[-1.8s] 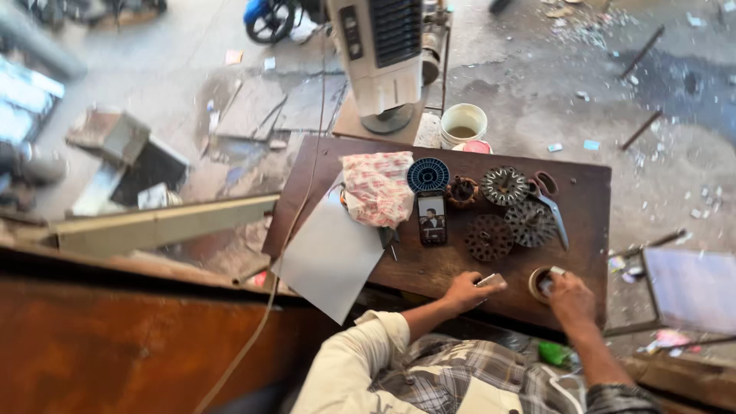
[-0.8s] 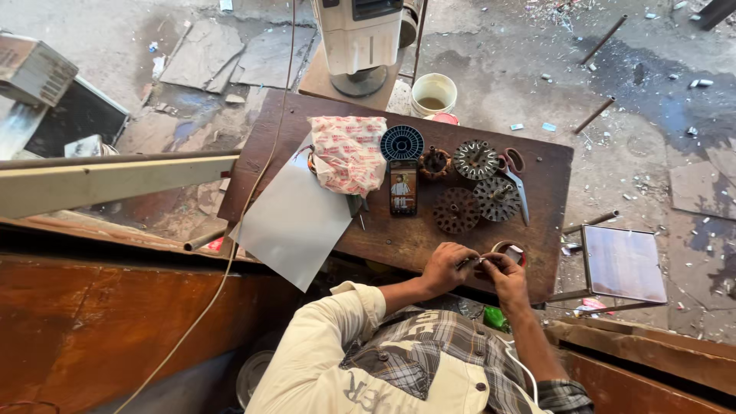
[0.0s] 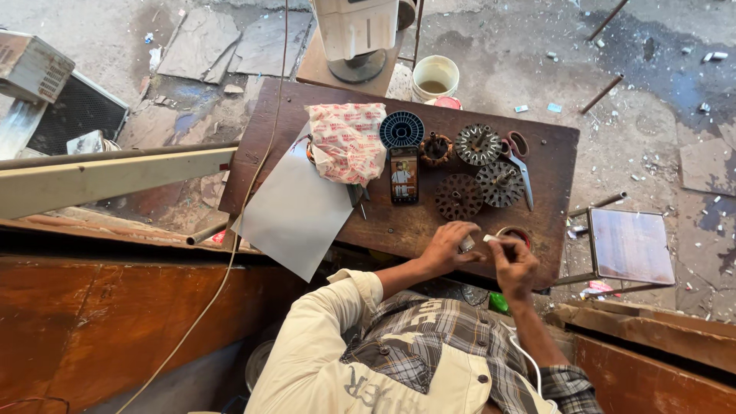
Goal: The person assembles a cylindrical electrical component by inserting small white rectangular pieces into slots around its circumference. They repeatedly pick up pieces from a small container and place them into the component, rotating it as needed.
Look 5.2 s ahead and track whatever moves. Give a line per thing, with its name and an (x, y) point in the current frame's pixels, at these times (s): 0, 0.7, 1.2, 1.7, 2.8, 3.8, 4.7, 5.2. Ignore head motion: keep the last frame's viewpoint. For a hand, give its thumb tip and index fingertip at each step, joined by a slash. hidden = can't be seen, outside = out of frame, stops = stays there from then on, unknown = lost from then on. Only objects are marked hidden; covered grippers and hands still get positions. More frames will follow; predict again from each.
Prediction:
cylindrical slotted motor stator: (465, 244) (460, 242) (437, 239) (436, 237) (436, 236) (439, 243) (451, 239) (465, 239)
small white insulation piece: (490, 238) (476, 239) (465, 240) (459, 243) hidden hidden hidden hidden
left hand: (479, 257)/(474, 231) (466, 251)/(465, 227) (451, 230)/(438, 218) (445, 232)/(436, 220) (446, 223)/(437, 217) (449, 231)/(441, 222) (459, 247)/(454, 226) (478, 250)/(473, 227)
right hand: (489, 242)/(493, 237) (433, 391)/(398, 343) (463, 242)/(468, 240) (462, 248)/(466, 247) (447, 261)/(450, 253) (451, 254)/(464, 233) (494, 241)/(505, 231) (510, 231)/(516, 234)

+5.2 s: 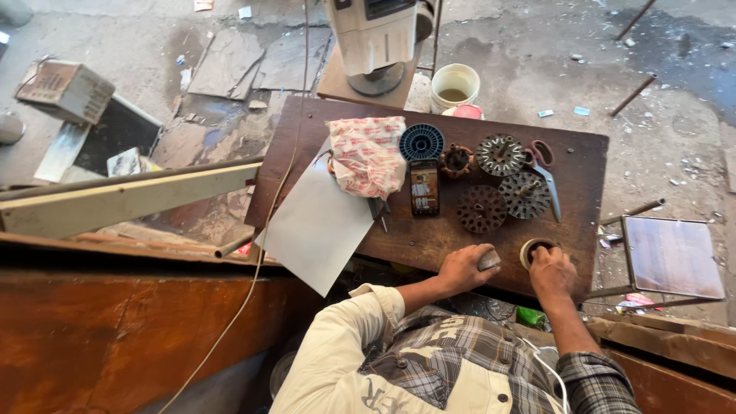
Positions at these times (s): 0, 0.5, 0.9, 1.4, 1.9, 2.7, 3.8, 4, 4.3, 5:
cylindrical slotted motor stator: (488, 261) (473, 262) (470, 259) (471, 263) (465, 259) (467, 260) (482, 257) stops
small white insulation piece: hidden (539, 263) (489, 265) (491, 272) (486, 274) (480, 277) hidden hidden hidden hidden
left hand: (502, 272)/(496, 249) (484, 257)/(474, 241) (486, 257)/(473, 239) (472, 251)/(462, 232) (467, 244)/(461, 233) (473, 246)/(462, 237) (497, 264)/(484, 246) stops
right hand: (536, 252)/(542, 255) (534, 269)/(545, 259) (493, 272)/(497, 269) (493, 271)/(498, 269) (479, 282)/(483, 280) (477, 283)/(479, 276) (533, 263)/(546, 255) (539, 257)/(543, 254) (538, 264)/(548, 260) (549, 263)/(551, 252)

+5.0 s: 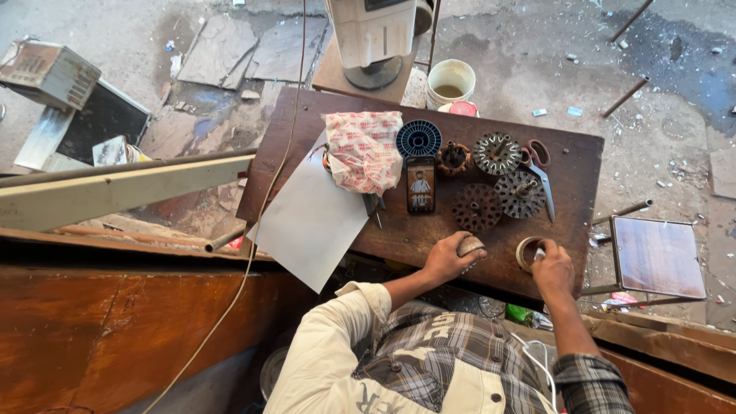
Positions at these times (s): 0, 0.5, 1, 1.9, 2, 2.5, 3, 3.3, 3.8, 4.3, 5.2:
small white insulation piece: (539, 253) (514, 255) (486, 261) (480, 254) (481, 252) (482, 261) hidden hidden hidden hidden hidden
left hand: (485, 255)/(472, 240) (473, 244)/(460, 232) (473, 249)/(457, 232) (473, 252)/(456, 235) (472, 249)/(455, 234) (473, 250)/(458, 237) (467, 246)/(454, 236) (468, 248)/(454, 235) (470, 249)/(456, 235) (471, 256)/(463, 240) (468, 257)/(461, 242)
right hand: (539, 254)/(541, 243) (507, 262)/(516, 251) (489, 266)/(491, 258) (476, 262)/(481, 261) (476, 263)/(480, 262) (480, 268)/(482, 267) (471, 275)/(474, 275) (464, 276)/(468, 274) (471, 279)/(474, 272) (465, 280)/(487, 258) (464, 281)/(482, 248)

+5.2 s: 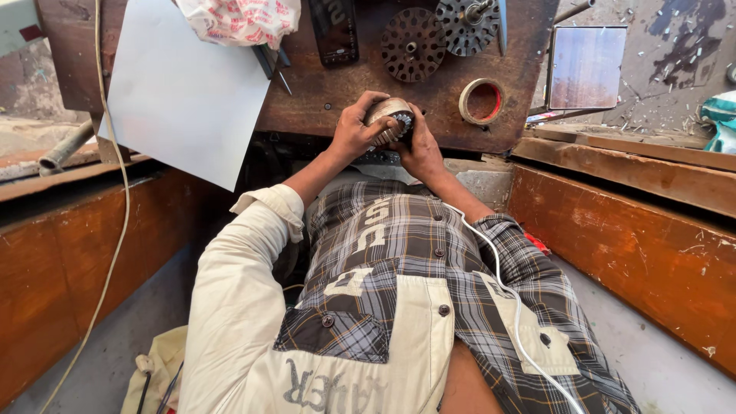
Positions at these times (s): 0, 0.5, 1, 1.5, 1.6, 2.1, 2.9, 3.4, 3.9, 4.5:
cylindrical slotted motor stator: (391, 122) (342, 121) (289, 117) (278, 125) (279, 125) (276, 126) (279, 123) (271, 147) (289, 138) (364, 135)
white plastic bag with red print: (239, 18) (239, 18) outside outside outside outside outside (174, 0) stops
bunch of white insulation pieces: hidden hidden hidden hidden hidden hidden hidden hidden (395, 95) (438, 97)
left hand: (396, 120)/(387, 98) (355, 126)/(339, 104) (303, 120)/(285, 97) (293, 132)/(277, 105) (292, 136)/(276, 106) (294, 134)/(274, 109) (294, 132)/(275, 107) (289, 145)/(272, 125) (303, 139)/(284, 117) (378, 139)/(366, 116)
right hand: (393, 143)/(412, 101) (386, 103)/(372, 86) (266, 37)/(261, 27) (281, 39)/(283, 40) (280, 31)/(282, 34) (279, 17)/(283, 19) (257, 25)/(264, 30) (220, 76)/(202, 49) (387, 98)/(398, 75) (444, 97)/(449, 91)

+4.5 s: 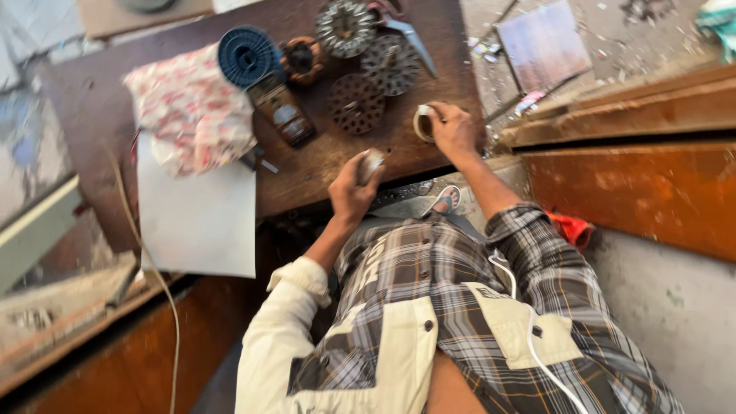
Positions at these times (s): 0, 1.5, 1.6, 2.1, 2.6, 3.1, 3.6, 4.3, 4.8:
cylindrical slotted motor stator: (369, 168) (342, 157) (341, 158) (339, 161) (339, 162) (344, 160) (350, 160) (345, 161) (353, 155)
left hand: (382, 167)/(365, 151) (344, 147)/(324, 141) (343, 149)/(324, 141) (339, 151)/(320, 146) (340, 155)/(323, 149) (340, 156)/(326, 145) (346, 162)/(332, 146) (349, 141)/(330, 142) (364, 148)/(342, 141)
right hand: (430, 109)/(433, 102) (368, 173)/(369, 169) (367, 177)/(369, 172) (366, 174)/(366, 169) (365, 179)/(365, 170) (365, 173)/(365, 166) (362, 171)/(361, 137) (435, 114)/(438, 98) (434, 107)/(439, 100)

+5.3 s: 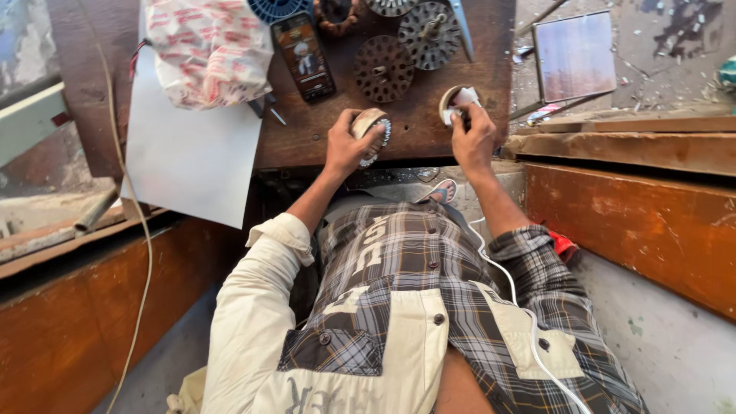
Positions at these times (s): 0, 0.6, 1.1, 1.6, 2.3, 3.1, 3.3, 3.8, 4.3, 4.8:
small white insulation piece: (452, 115) (385, 141) (387, 147) hidden hidden hidden hidden hidden hidden hidden
small white insulation piece: hidden hidden hidden hidden hidden hidden (435, 113) (391, 134) (388, 149) (388, 153)
right hand: (452, 114)/(457, 108) (386, 147)/(394, 144) (392, 154)/(393, 151) (379, 155)/(384, 151) (391, 150)/(400, 124) (462, 106)/(468, 96) (442, 112)/(443, 110) (394, 141)/(397, 141) (388, 153)/(391, 152) (390, 160)/(391, 150)

